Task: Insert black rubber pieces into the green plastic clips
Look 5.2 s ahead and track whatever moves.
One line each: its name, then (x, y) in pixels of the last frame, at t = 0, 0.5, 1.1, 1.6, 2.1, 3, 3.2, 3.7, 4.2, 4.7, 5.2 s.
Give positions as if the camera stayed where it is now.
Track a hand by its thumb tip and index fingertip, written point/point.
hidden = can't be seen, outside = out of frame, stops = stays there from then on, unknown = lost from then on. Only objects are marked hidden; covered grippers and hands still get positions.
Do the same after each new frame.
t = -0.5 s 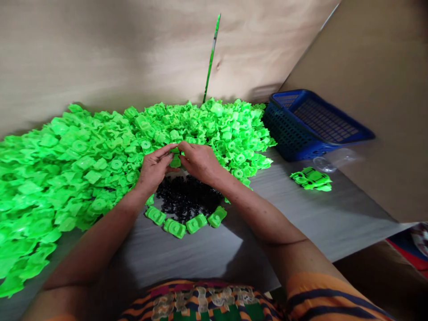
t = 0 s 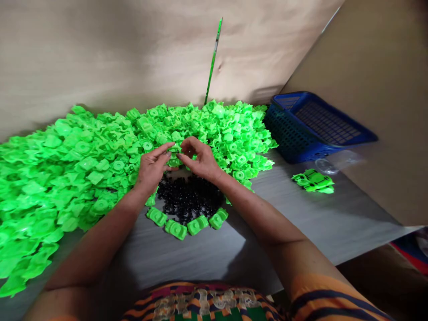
green plastic clip: (175, 156) (174, 156) (173, 158) (163, 149) (163, 146) (170, 150) (170, 151) (172, 152) (172, 151) stops
small black rubber piece: (178, 153) (177, 151) (176, 151) (163, 144) (162, 141) hidden hidden hidden hidden hidden hidden
left hand: (174, 151)/(175, 143) (176, 152)/(176, 144) (173, 152)/(175, 145) (163, 143)/(162, 135) (168, 153)/(162, 132) (169, 158)/(168, 136) (172, 161)/(169, 136) (173, 165)/(173, 137) (177, 160)/(173, 136) (176, 156)/(170, 134) (174, 157)/(169, 134)
right hand: (175, 153)/(180, 150) (174, 153)/(178, 150) (171, 153)/(176, 149) (172, 150)/(176, 150) (173, 170)/(169, 171) (184, 157)/(182, 154) (180, 157)/(181, 157) (179, 157)/(173, 160) (179, 156)/(175, 160) (176, 155)/(177, 155) (174, 154)/(178, 157)

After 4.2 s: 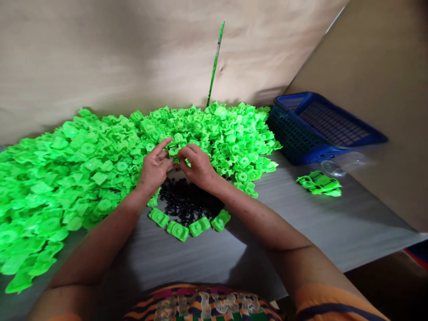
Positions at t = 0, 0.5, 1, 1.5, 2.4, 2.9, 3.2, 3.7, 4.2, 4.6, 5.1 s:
green plastic clip: (174, 152) (172, 152) (172, 151) (172, 153) (171, 152) (165, 148) (167, 150) (165, 152) (165, 167) (163, 176) hidden
small black rubber piece: hidden hidden hidden hidden hidden hidden hidden hidden (194, 154) (191, 152) (185, 149)
left hand: (179, 161)/(174, 138) (178, 158)/(172, 136) (175, 158)/(171, 136) (178, 159)/(171, 138) (173, 157)/(169, 137) (170, 147)/(163, 135) (173, 150)/(166, 137) (175, 155)/(164, 145) (169, 160)/(164, 152) (179, 159)/(171, 162) (185, 161)/(176, 148)
right hand: (181, 158)/(176, 161) (177, 157)/(179, 156) (176, 155)/(179, 158) (176, 156)/(181, 159) (177, 153)/(182, 154) (186, 170)/(184, 170) (183, 168)/(180, 169) (185, 171)/(182, 171) (199, 157)/(196, 159) (195, 164)/(191, 164) (188, 155)/(189, 156)

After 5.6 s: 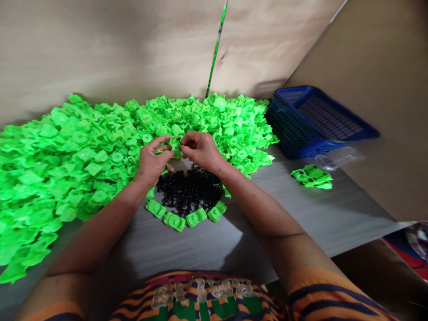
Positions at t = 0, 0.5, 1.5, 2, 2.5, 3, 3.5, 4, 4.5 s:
left hand: (177, 151)/(173, 137) (176, 152)/(174, 138) (179, 149)/(173, 136) (181, 148)/(173, 137) (181, 146)/(174, 137) (178, 146)/(174, 137) (175, 143)/(174, 137) stops

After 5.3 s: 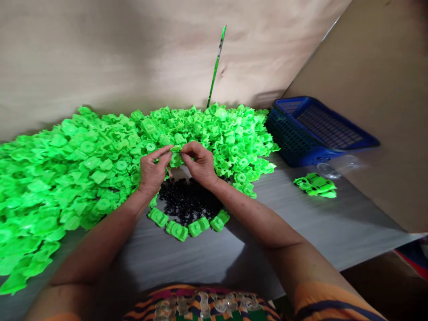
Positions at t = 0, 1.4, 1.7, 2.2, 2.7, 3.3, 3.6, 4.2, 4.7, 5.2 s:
green plastic clip: (176, 157) (170, 148) (175, 151) (177, 149) (178, 149) (178, 148) (176, 150) stops
small black rubber piece: hidden (188, 162) (183, 155) (182, 156) (182, 155) (183, 156) (182, 156) (179, 155) stops
left hand: (172, 152)/(174, 147) (167, 149)/(167, 135) (171, 152)/(170, 138) (177, 158)/(175, 138) (176, 153)/(174, 138) (180, 157)/(175, 137) (181, 156)/(174, 140) (177, 154)/(170, 136) (178, 154)/(170, 139) (178, 155)/(171, 140)
right hand: (180, 153)/(182, 155) (188, 162)/(188, 165) (185, 154)/(188, 157) (185, 155)/(186, 159) (185, 154)/(187, 158) (185, 155)/(187, 159) (184, 156)/(185, 160) (181, 153)/(183, 158) (180, 155)/(183, 158) (178, 154)/(183, 156)

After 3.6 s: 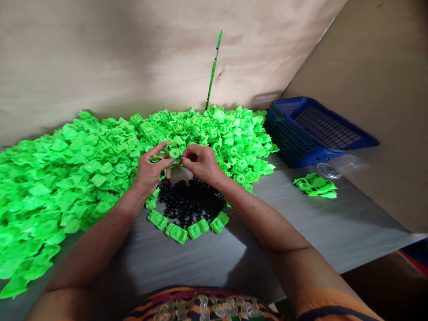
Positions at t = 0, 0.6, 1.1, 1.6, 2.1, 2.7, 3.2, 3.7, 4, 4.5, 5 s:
green plastic clip: (175, 152) (173, 151) (172, 152) (172, 153) (177, 158) (176, 165) (176, 166) (173, 165) (172, 164) (173, 162) (165, 157)
left hand: (179, 158)/(172, 143) (175, 156)/(169, 139) (176, 157)/(169, 142) (176, 157)/(169, 143) (184, 165)/(178, 151) (174, 153)/(174, 149) (178, 160)/(179, 157) unknown
right hand: (182, 158)/(184, 162) (179, 156)/(182, 160) (178, 158)/(182, 161) (176, 157)/(181, 158) (172, 160)/(175, 155) (163, 171)/(167, 161) (168, 174)/(167, 164) (168, 174)/(165, 163) (169, 173)/(166, 161) (167, 169)/(166, 152) (202, 150)/(195, 137)

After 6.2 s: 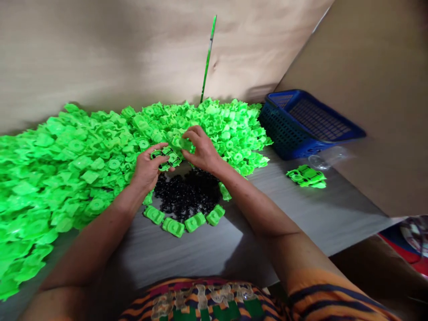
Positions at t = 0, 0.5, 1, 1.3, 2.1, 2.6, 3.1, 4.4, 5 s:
green plastic clip: (165, 156) (160, 153) (158, 152) (158, 152) (157, 150) (159, 152) (165, 151) (161, 156) (161, 154)
green plastic clip: (186, 144) (178, 142) (174, 146) (172, 149) (175, 149) (180, 144) (184, 147) (180, 153) (182, 151)
left hand: (173, 156)/(168, 144) (171, 155)/(165, 141) (170, 155)/(165, 141) (171, 155)/(169, 142) (173, 153)/(161, 143) (178, 158)/(172, 139) (178, 155)/(168, 143) (169, 143)/(165, 143) (165, 141)/(163, 141)
right hand: (185, 149)/(179, 139) (186, 147)/(177, 138) (174, 149)/(175, 145) (163, 159)/(173, 151) (170, 149)/(175, 147) (172, 146)/(173, 139) (169, 147)/(176, 146) (168, 153)/(171, 148) (172, 134)/(179, 146)

